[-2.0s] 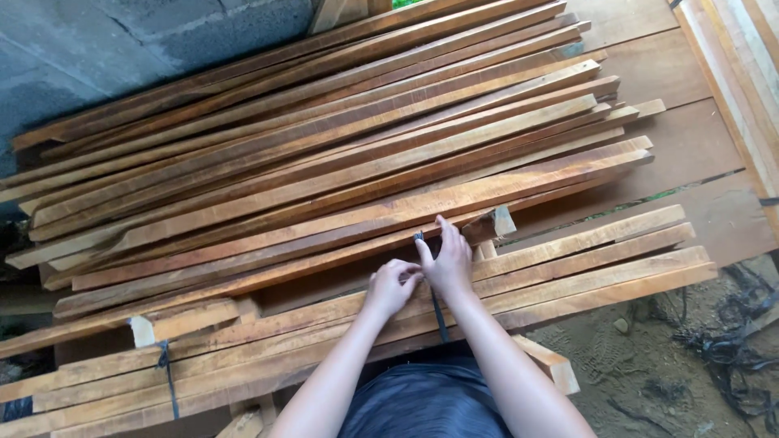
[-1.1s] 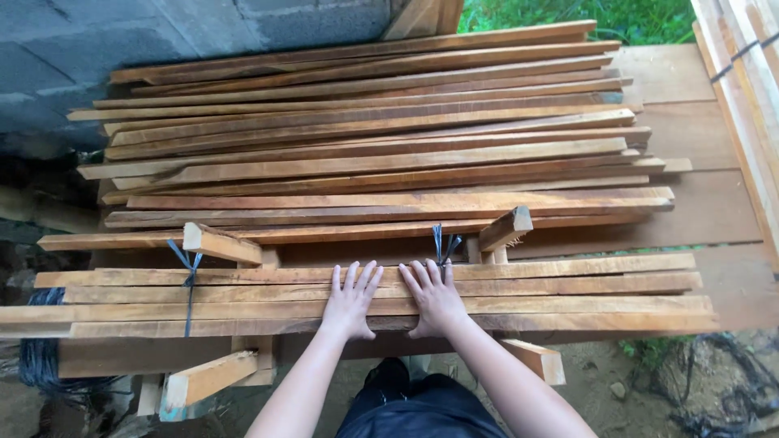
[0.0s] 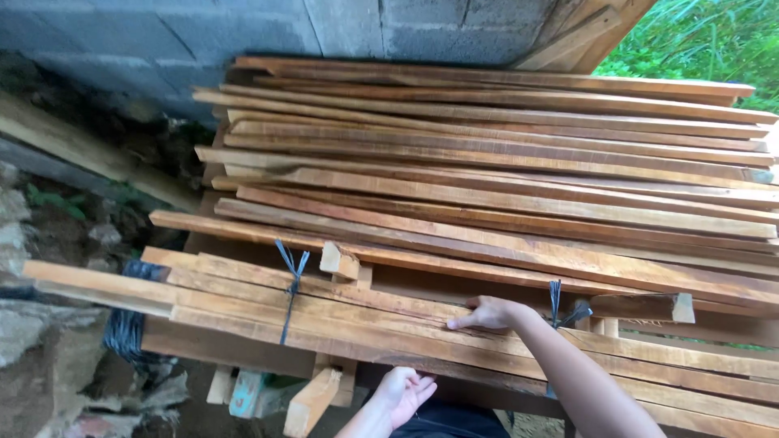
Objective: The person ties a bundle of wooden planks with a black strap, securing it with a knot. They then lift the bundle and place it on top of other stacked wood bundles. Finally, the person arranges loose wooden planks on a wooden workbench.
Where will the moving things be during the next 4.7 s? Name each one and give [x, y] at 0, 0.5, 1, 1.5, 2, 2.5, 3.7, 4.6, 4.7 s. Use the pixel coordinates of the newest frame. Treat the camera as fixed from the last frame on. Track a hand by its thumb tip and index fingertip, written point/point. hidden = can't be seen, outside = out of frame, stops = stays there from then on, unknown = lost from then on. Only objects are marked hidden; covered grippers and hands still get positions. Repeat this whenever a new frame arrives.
bundle of wooden planks tied with black straps: [402, 331] [405, 343] [406, 358] [402, 355] [438, 370] [429, 369] [361, 374] [309, 380] [305, 382]
left hand: [418, 379]/[421, 377] [413, 374]/[417, 357] [444, 424]/[446, 425] [604, 347]/[580, 337] [621, 372]/[580, 361] [606, 355]/[579, 351] [352, 361]/[379, 352] [208, 361]/[242, 342] [214, 362]/[246, 341]
right hand: [450, 328]/[469, 304] [445, 380]/[476, 334] [442, 395]/[471, 342] [575, 404]/[550, 412] [608, 386]/[566, 367] [601, 385]/[566, 370] [363, 362]/[371, 368] [210, 332]/[237, 347] [205, 336]/[230, 348]

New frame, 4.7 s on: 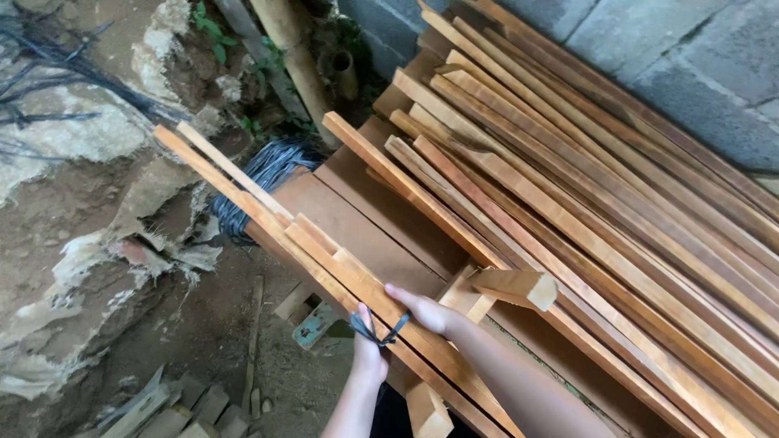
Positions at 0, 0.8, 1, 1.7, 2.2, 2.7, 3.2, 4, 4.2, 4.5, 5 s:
bundle of wooden planks tied with black straps: [460, 392] [494, 405] [497, 407] [527, 409] [541, 412] outside [549, 422] outside outside outside [558, 420]
left hand: [358, 304]/[381, 297] [435, 421]/[436, 416] outside/[503, 427] [568, 436]/[529, 425] [535, 426]/[528, 414] outside outside outside outside outside outside
right hand: [387, 286]/[379, 302] [547, 374]/[534, 370] [556, 404]/[548, 419] [570, 400]/[568, 408] [587, 431]/[607, 418] outside outside outside outside outside [625, 431]/outside

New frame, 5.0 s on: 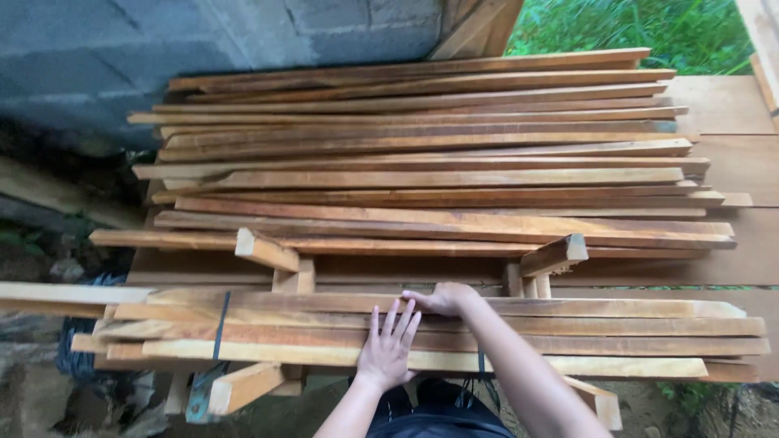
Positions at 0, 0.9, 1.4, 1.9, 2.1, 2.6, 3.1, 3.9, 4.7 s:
bundle of wooden planks tied with black straps: [353, 331] [321, 356] [281, 366] [283, 376] [273, 383] [337, 356] [350, 349] [354, 372] [354, 373]
left hand: [418, 372]/[415, 308] [137, 392]/[95, 389] [157, 394]/[182, 389] [176, 380]/[184, 390] [161, 403]/[175, 394] [355, 402]/[359, 396] [379, 393]/[391, 376] [418, 423]/[422, 401] [412, 364]/[387, 338]
right hand: [405, 298]/[438, 308] [216, 349]/[225, 314] [159, 346]/[201, 333] [155, 352]/[195, 320] [174, 358]/[179, 328] [379, 335]/[407, 312] [392, 354]/[423, 322] [420, 401]/[430, 337] [444, 386]/[448, 367]

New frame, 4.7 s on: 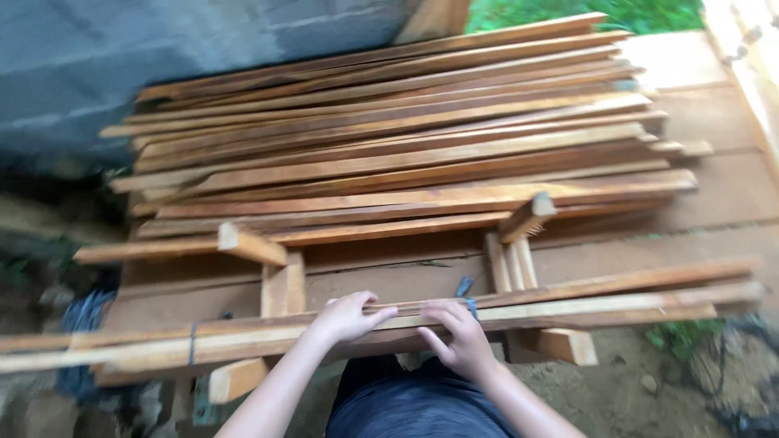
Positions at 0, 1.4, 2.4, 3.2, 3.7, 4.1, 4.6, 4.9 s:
bundle of wooden planks tied with black straps: [341, 331] [376, 333] [336, 334] [338, 331] [317, 347] [298, 365] [264, 374] [270, 371]
left hand: [395, 319]/[371, 302] [515, 300]/[508, 292] [415, 345]/[414, 292] [375, 334]/[383, 305] [319, 347]/[307, 323] outside/[99, 426] [117, 418]/[159, 388] [131, 414]/[167, 391]
right hand: [422, 331]/[425, 315] [489, 344]/[489, 350] [427, 353]/[430, 294] [427, 345]/[423, 299] [336, 340]/[340, 310] [189, 366]/[213, 338] [150, 356]/[192, 363] [158, 353]/[195, 364]

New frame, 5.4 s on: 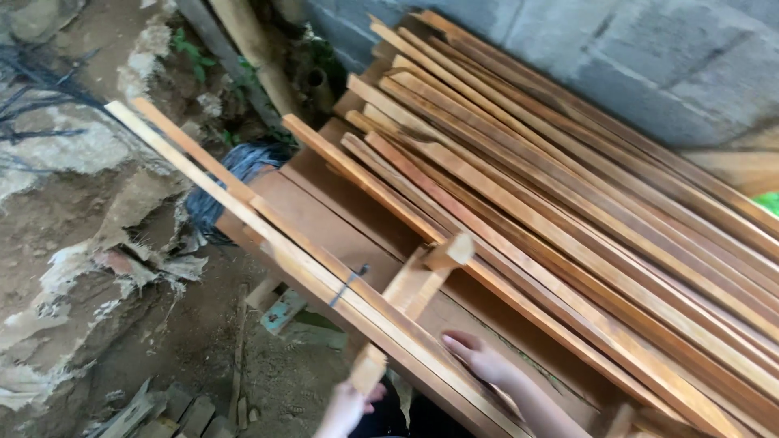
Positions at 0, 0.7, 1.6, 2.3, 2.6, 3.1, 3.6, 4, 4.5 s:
bundle of wooden planks tied with black straps: [432, 367] [447, 368] [482, 364] [485, 367] [516, 389] [532, 388] [524, 386] [519, 389] [503, 375]
left hand: [361, 374]/[370, 382] [485, 378]/[473, 383] [476, 373]/[463, 372] outside outside outside outside outside outside/[580, 434]
right hand: [445, 337]/[441, 334] [492, 368]/[482, 389] [524, 374]/[541, 366] outside outside outside outside outside [585, 383]/[588, 411]

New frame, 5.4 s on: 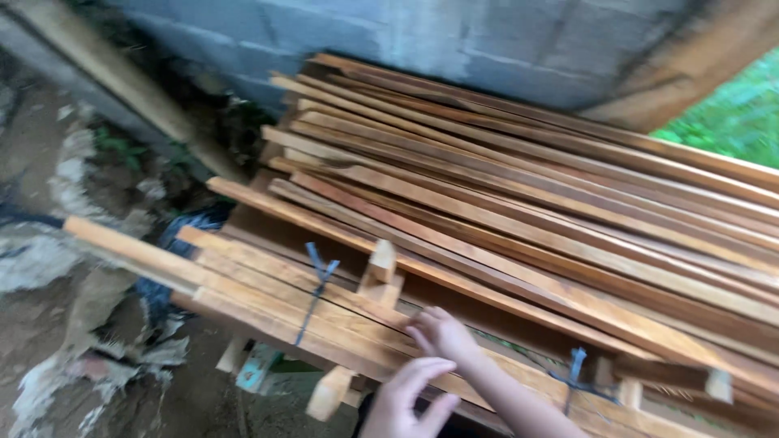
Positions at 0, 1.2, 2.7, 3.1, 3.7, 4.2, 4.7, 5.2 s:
bundle of wooden planks tied with black straps: [432, 353] [358, 337] [406, 341] [430, 337] [536, 381] outside outside outside
left hand: [452, 399]/[448, 365] [245, 319]/[266, 316] [380, 344]/[377, 352] [394, 338]/[399, 340] [493, 388]/[497, 346] outside outside outside
right hand: [409, 332]/[416, 327] [276, 287]/[302, 290] [442, 350]/[457, 323] [464, 344]/[483, 312] outside/[649, 364] outside outside outside

